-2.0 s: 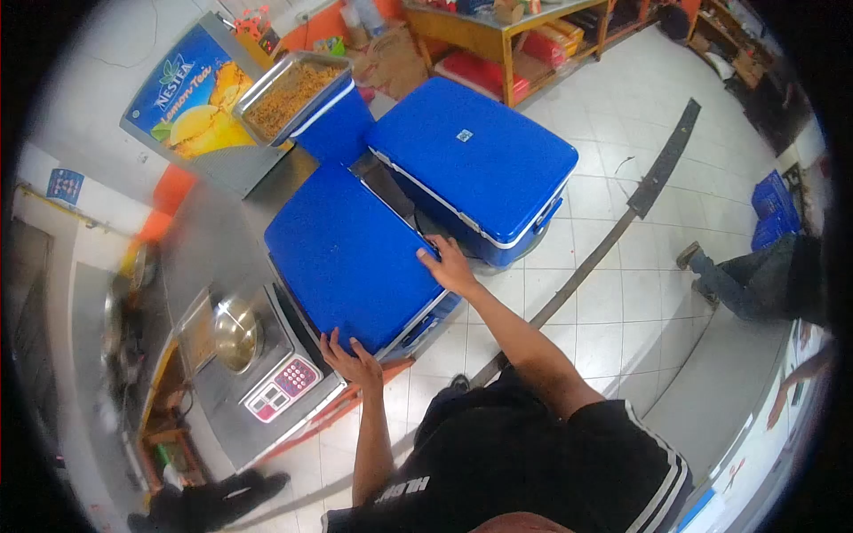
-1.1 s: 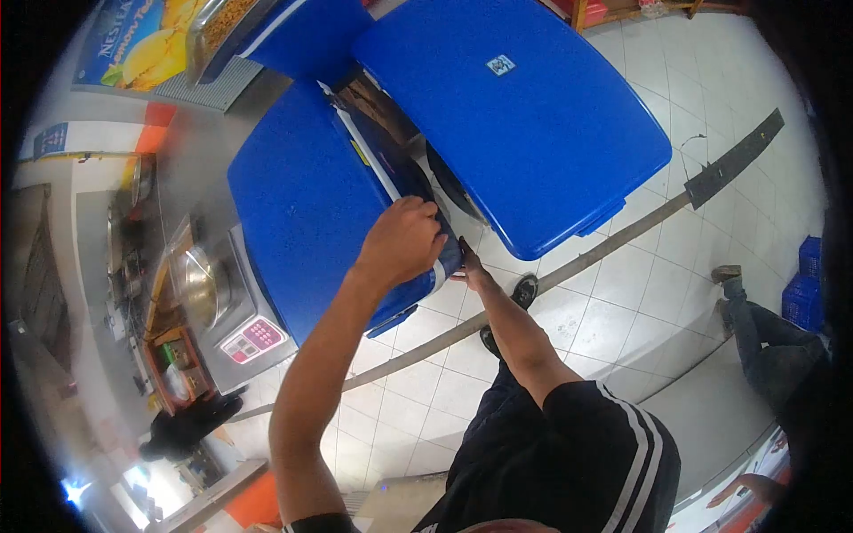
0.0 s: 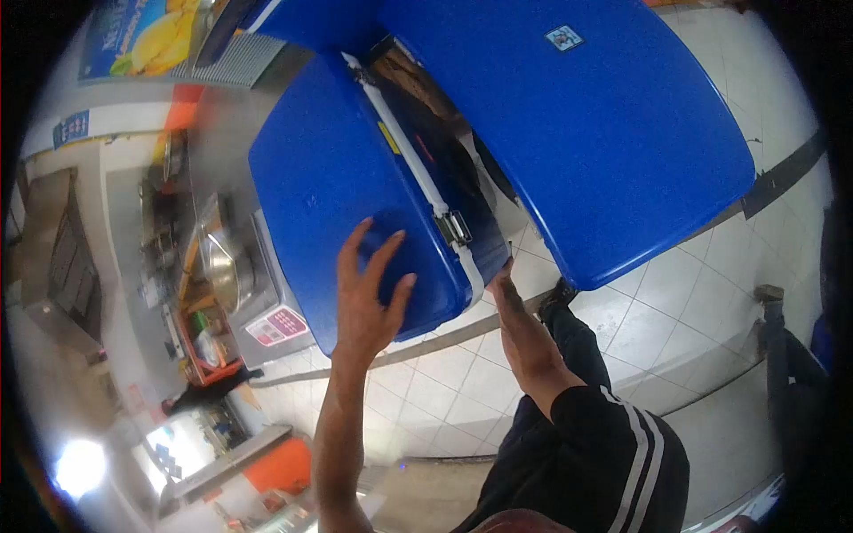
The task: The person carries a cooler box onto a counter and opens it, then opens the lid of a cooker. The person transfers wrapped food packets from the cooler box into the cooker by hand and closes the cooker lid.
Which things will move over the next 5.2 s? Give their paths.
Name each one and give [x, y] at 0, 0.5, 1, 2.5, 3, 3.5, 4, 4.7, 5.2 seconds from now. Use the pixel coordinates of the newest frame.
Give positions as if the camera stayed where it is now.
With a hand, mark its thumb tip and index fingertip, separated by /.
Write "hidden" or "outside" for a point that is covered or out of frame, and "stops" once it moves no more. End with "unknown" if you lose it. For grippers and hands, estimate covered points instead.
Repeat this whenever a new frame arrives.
blue cooler box with hinged lid: [367, 200] [371, 205] [371, 215] [389, 214] [434, 254] [483, 317] [566, 367] [638, 406] [741, 334]
grey plastic bin: hidden hidden hidden hidden hidden [557, 240] [589, 261] [596, 274] [649, 230]
left hand: [411, 276]/[398, 240] [320, 321]/[309, 305] [320, 327]/[305, 312] [338, 351]/[325, 328] [396, 406]/[381, 380] [486, 462]/[457, 450] [600, 465]/[562, 478] [715, 479]/[679, 517] [805, 375]/[786, 424]
right hand: [505, 245]/[478, 235] [496, 244]/[473, 232] [491, 251]/[475, 239] [501, 254]/[486, 259] [538, 296]/[527, 284] [570, 330]/[561, 327] [637, 313]/[630, 313] [680, 269]/[675, 273] [711, 189]/[704, 208]

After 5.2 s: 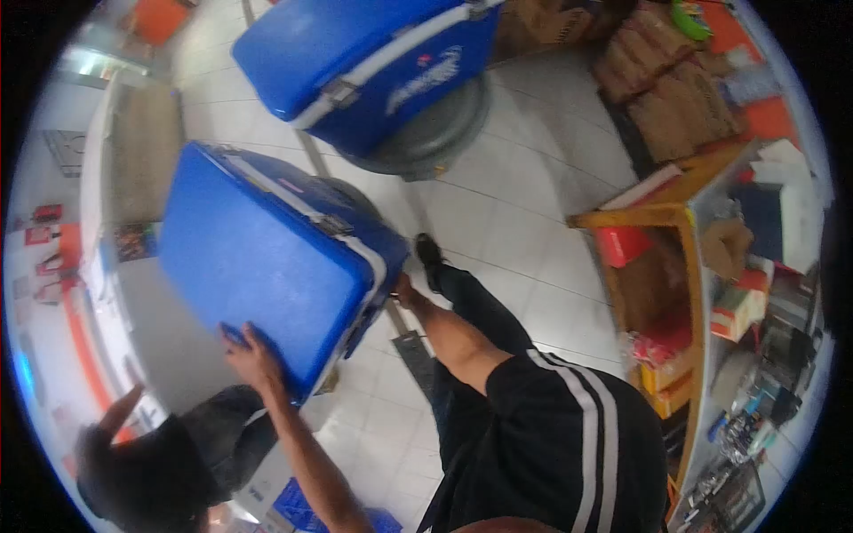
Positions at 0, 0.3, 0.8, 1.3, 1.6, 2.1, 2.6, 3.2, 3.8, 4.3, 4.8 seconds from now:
blue cooler box with hinged lid: [277, 264] [312, 286] [378, 320] [506, 340] [559, 380] [579, 395] [599, 400] [594, 417] [629, 443] [590, 390] [643, 437]
grey plastic bin: [349, 200] [391, 232] [484, 271] [614, 352] [649, 415] [637, 429] [662, 458] [662, 458] hidden hidden hidden
left hand: [244, 322]/[217, 321] [306, 378]/[271, 377] [456, 433]/[412, 443] [572, 474]/[554, 478] [609, 492]/[604, 483] [640, 483]/[646, 466] [626, 482]/[636, 477] [601, 516]/[580, 517] outside outside/[532, 531] [740, 449]/[748, 443]
right hand: [394, 262]/[383, 262] [440, 293]/[421, 299] [524, 320]/[507, 326] [591, 420]/[579, 419] [615, 502]/[607, 496] [595, 500]/[588, 496] [680, 431]/[681, 424] [711, 441]/[723, 423] [728, 476]/[742, 456] [777, 441]/[787, 436] [794, 414]/[800, 405]

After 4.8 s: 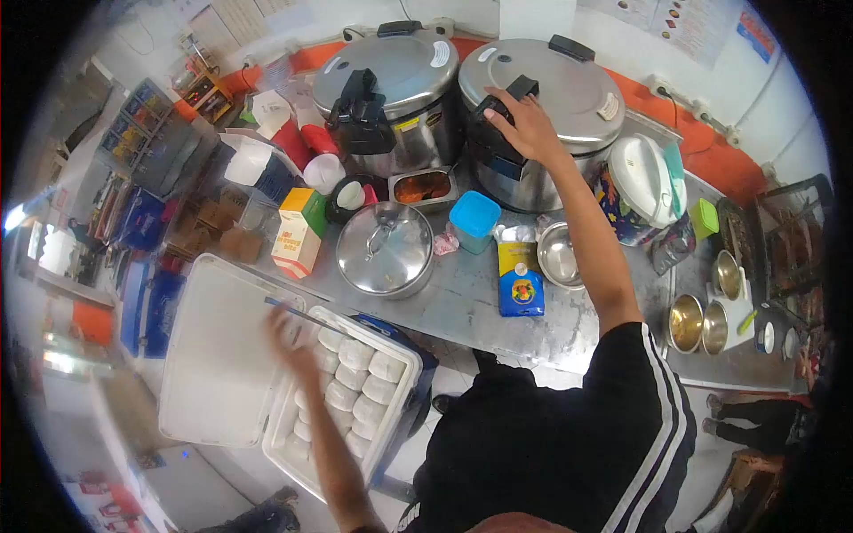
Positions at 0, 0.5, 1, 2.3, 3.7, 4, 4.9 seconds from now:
rice cooker lid with black handle: [542, 93] [543, 94] [535, 115] [571, 3] [539, 22] stops
small container with light-blue lid: [473, 221] [491, 216] [518, 255] [515, 274] stops
white wrapped food packet: hidden hidden hidden hidden [364, 368] [352, 370] [346, 371]
white wrapped food packet: hidden hidden hidden hidden [354, 399] [354, 399] [364, 383]
left hand: [300, 326]/[286, 312] [501, 242]/[491, 198] [529, 277]/[513, 234] [505, 304]/[485, 273] [325, 412]/[320, 404] [341, 439]/[325, 429] [335, 397]/[332, 397]
right hand: [490, 115]/[494, 93] [492, 118]/[496, 102] [501, 164]/[500, 135] outside [374, 370]/[361, 361] [349, 373]/[336, 364] [350, 373]/[340, 359]

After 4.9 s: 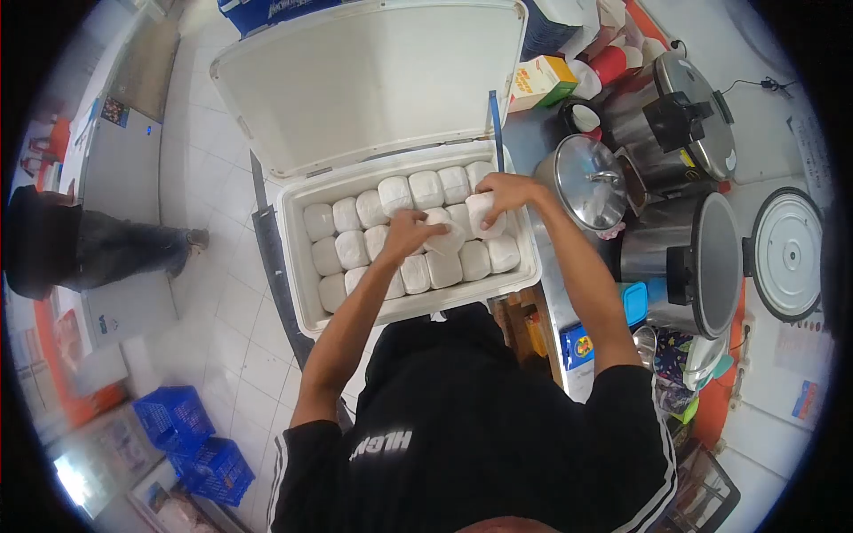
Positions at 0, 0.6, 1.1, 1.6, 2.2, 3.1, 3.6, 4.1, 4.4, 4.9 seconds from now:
white wrapped food packet: [666, 300] [666, 300] [666, 300] [666, 300] [666, 300] [651, 297] [666, 250] stops
white wrapped food packet: [482, 207] [461, 221] [666, 205] [688, 232] [680, 230] stops
white wrapped food packet: [489, 224] [470, 235] [677, 236] [689, 240] [664, 240] [668, 235] stops
white wrapped food packet: [445, 232] [393, 235] [431, 210] [550, 252] [565, 264] [589, 268] [611, 254] [715, 242] [652, 278] [661, 276]
white wrapped food packet: [424, 232] [373, 239] [405, 228] [523, 262] [540, 277] [563, 280] [584, 266] [674, 204] [628, 235] [703, 236]
left hand: [443, 229]/[425, 221] [375, 231]/[384, 219] [447, 210]/[456, 196] [600, 246]/[583, 230] [612, 265]/[600, 251] [624, 267]/[614, 254] [641, 254]/[628, 238] [709, 199]/[700, 198] [665, 224]/[656, 229] [726, 244]/[724, 203]
right hand: [488, 229]/[480, 205] [468, 248]/[455, 220] [670, 256]/[665, 205] [694, 229]/[682, 229] [667, 241]/[664, 245] [659, 312]/[656, 300] [702, 234]/[701, 231] [726, 251]/[731, 230] [664, 271]/[662, 269] [729, 254]/[734, 229]

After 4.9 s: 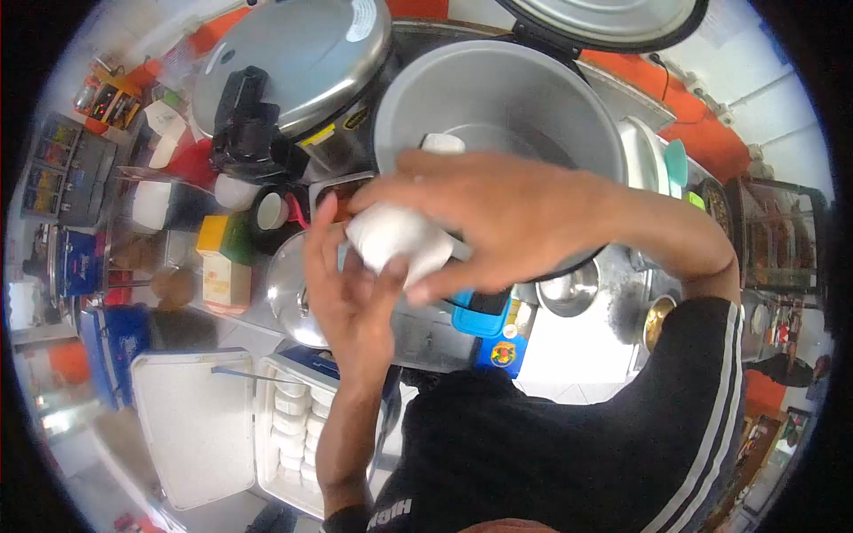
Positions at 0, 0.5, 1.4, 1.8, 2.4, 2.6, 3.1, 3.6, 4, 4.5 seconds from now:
white wrapped food packet: [399, 243] [518, 228] hidden hidden hidden hidden [509, 228] stops
white wrapped food packet: hidden hidden [353, 420] [326, 425] [353, 426] [344, 433] [536, 163] [534, 206] stops
white wrapped food packet: hidden hidden [350, 424] [350, 424] [349, 430] [332, 444] [515, 148] [520, 192] [529, 163] [524, 177]
white wrapped food packet: hidden hidden [284, 445] [284, 445] [291, 427] [296, 440] [300, 431] [416, 368] [381, 355] [389, 337]
white wrapped food packet: hidden hidden [344, 447] [342, 450] [294, 440] [299, 450] [300, 447] [414, 397] [380, 386] [391, 378]
left hand: [401, 259]/[329, 201] [375, 382]/[344, 342] [346, 453]/[328, 439] [349, 458]/[325, 444] [300, 436]/[278, 432] [306, 451]/[294, 437] [302, 458]/[283, 435] [424, 415]/[414, 382] [388, 402]/[380, 370] [400, 402]/[384, 354]
right hand: [428, 258]/[390, 195] [503, 220]/[505, 203] [363, 431]/[341, 419] [343, 441]/[328, 419] [362, 447]/[358, 428] [359, 452]/[339, 429] [546, 184]/[516, 146] [542, 210]/[515, 189] [547, 163]/[528, 155] [507, 160]/[481, 155]

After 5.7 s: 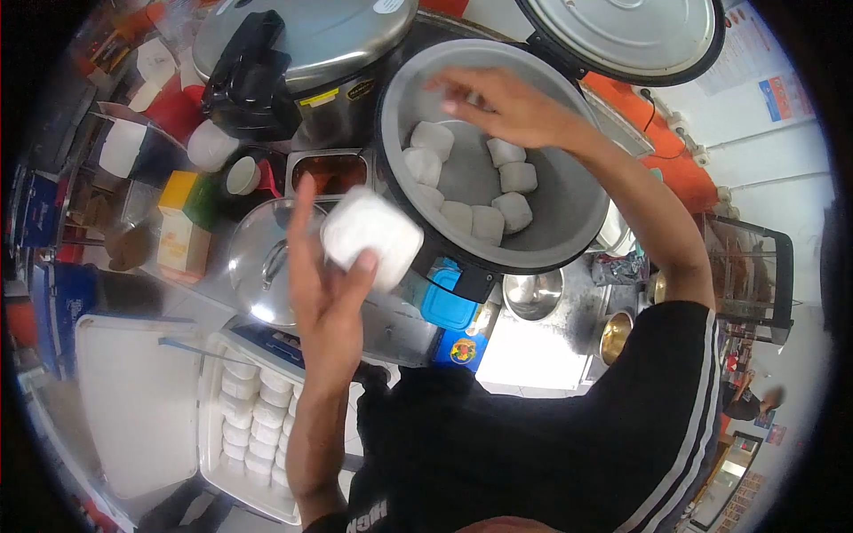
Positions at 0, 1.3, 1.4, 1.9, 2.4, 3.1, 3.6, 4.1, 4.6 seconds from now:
white wrapped food packet: [372, 239] hidden hidden hidden hidden [480, 142] [483, 138] [486, 133] [489, 128]
white wrapped food packet: [232, 407] [232, 407] [232, 407] [227, 406] [271, 462] [453, 120] [458, 122] stops
white wrapped food packet: [236, 385] [236, 385] [236, 385] [236, 385] [232, 383] [240, 404] [237, 382] [240, 383] [253, 385]
left hand: [370, 252]/[329, 191] [265, 428]/[253, 418] [254, 443]/[244, 437] [248, 436]/[232, 429] [243, 380]/[231, 383] [235, 402]/[226, 406] [227, 390]/[217, 388] [237, 391]/[218, 389] [251, 396]/[229, 385]
right hand: [452, 110]/[428, 83] [469, 140]/[450, 109] [411, 205]/[394, 164] [240, 416]/[223, 417] [303, 494]/[252, 462] [465, 135]/[437, 111] [474, 134]/[455, 113] [485, 136]/[471, 110] [484, 149]/[453, 127]

